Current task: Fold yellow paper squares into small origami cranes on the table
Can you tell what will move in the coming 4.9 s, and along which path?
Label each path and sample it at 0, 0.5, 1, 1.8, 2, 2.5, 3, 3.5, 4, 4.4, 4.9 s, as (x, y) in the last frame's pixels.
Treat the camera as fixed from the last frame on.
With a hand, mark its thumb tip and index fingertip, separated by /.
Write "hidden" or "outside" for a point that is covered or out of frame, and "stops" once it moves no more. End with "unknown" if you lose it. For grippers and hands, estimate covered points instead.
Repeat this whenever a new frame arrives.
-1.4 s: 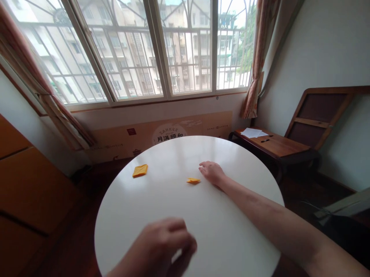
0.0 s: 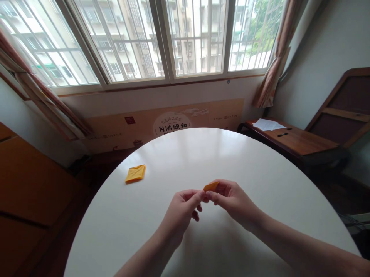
narrow diamond-shaped folded yellow paper: (211, 187) (206, 185) (207, 187) (209, 188) (209, 188) (207, 191) (206, 195) (207, 194) (206, 195) (207, 194) (207, 192)
left hand: (208, 191)/(209, 203) (209, 193)/(211, 202) (208, 195)/(208, 202) (202, 193)/(208, 190) (201, 196)/(210, 191) (204, 195)/(206, 197) (210, 199)/(201, 199) (204, 197)/(206, 197) (205, 197)/(202, 199) (207, 195)/(204, 197) (211, 197)/(210, 204)
right hand: (204, 194)/(202, 195) (206, 191)/(201, 192) (207, 191)/(203, 192) (207, 188)/(204, 192) (207, 189)/(204, 193) (205, 193)/(203, 196) (205, 198)/(203, 203) (207, 196)/(202, 200) (206, 197)/(201, 199) (207, 195)/(203, 197) (207, 195)/(204, 198)

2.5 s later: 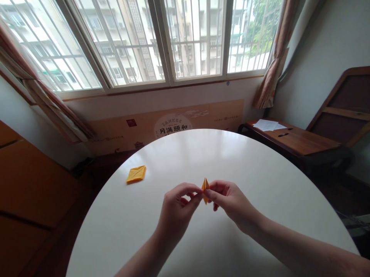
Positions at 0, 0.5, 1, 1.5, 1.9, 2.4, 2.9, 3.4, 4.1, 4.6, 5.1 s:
left hand: (201, 194)/(204, 195) (207, 197)/(198, 197) (201, 196)/(203, 196) (203, 196)/(199, 197) (204, 194)/(202, 196) (208, 196)/(207, 202) (206, 195)/(204, 199) (204, 191)/(204, 199) (205, 199)/(206, 204) (204, 201)/(203, 206) (200, 193)/(198, 198)
right hand: (202, 192)/(201, 195) (202, 196)/(201, 202) (204, 195)/(200, 198) (203, 195)/(199, 198) (204, 193)/(200, 196) (204, 193)/(201, 196) (202, 198)/(202, 203) (204, 194)/(202, 200) (204, 193)/(201, 197) (206, 191)/(205, 195) (204, 192)/(203, 195)

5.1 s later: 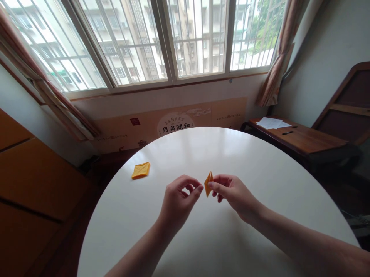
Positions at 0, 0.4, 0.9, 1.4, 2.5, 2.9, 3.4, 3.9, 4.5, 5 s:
narrow diamond-shaped folded yellow paper: (209, 184) (208, 183) (207, 189) (204, 186) (207, 189) (206, 189) (210, 184) (209, 186) (205, 192) (204, 187)
left hand: (202, 186)/(201, 190) (200, 184)/(199, 189) (208, 186)/(208, 194) (205, 184)/(204, 189) (209, 190)/(208, 193) (208, 190)/(205, 193) (210, 190)/(209, 194) (209, 192)/(208, 196) (208, 189)/(203, 195) (205, 185)/(203, 190)
right hand: (207, 184)/(205, 188) (207, 185)/(205, 188) (210, 191)/(204, 193) (205, 188)/(203, 186) (204, 190)/(205, 195) (205, 191)/(204, 195) (207, 184)/(207, 190) (206, 188)/(206, 193) (204, 192)/(204, 200) (202, 192)/(201, 194)

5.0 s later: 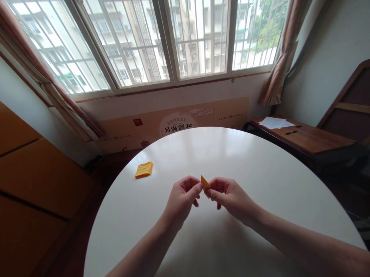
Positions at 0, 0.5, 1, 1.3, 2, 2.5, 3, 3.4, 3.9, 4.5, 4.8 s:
narrow diamond-shaped folded yellow paper: (205, 185) (207, 187) (209, 180) (208, 181) (212, 179) (213, 179) (212, 188) (211, 189) (212, 184) (211, 187) (209, 188)
left hand: (207, 183)/(204, 189) (210, 192)/(207, 195) (212, 188)/(209, 192) (214, 190)/(210, 196) (204, 187)/(209, 181) (207, 190)/(215, 183) (211, 189)/(208, 189) (212, 191)/(206, 191) (211, 190)/(212, 192) (214, 191)/(203, 191) (212, 189)/(201, 190)
right hand: (204, 190)/(203, 193) (209, 184)/(210, 187) (207, 185)/(203, 185) (208, 186)/(204, 188) (212, 180)/(209, 182) (211, 180)/(210, 183) (214, 190)/(210, 195) (212, 191)/(208, 195) (211, 188)/(209, 191) (209, 191)/(210, 195) (210, 189)/(206, 192)

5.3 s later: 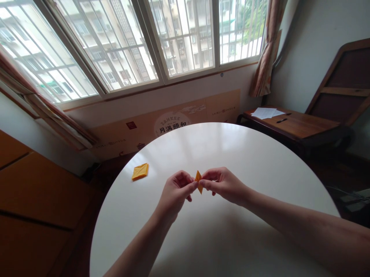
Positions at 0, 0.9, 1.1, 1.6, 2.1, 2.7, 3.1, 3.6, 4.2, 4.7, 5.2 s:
left hand: (202, 182)/(191, 185) (201, 179)/(202, 185) (204, 182)/(202, 188) (201, 179)/(200, 183) (195, 182)/(196, 185) (192, 185)/(199, 185) (197, 178)/(197, 181) (201, 181)/(200, 185) (201, 181)/(198, 186) (199, 178)/(196, 185) (203, 181)/(202, 187)
right hand: (198, 183)/(197, 187) (200, 178)/(200, 182) (200, 179)/(199, 183) (199, 178)/(199, 184) (201, 170)/(200, 182) (197, 185)/(200, 189) (198, 180)/(199, 183) (200, 181)/(199, 185) (197, 182)/(195, 186) (196, 184)/(193, 184) (199, 180)/(198, 183)

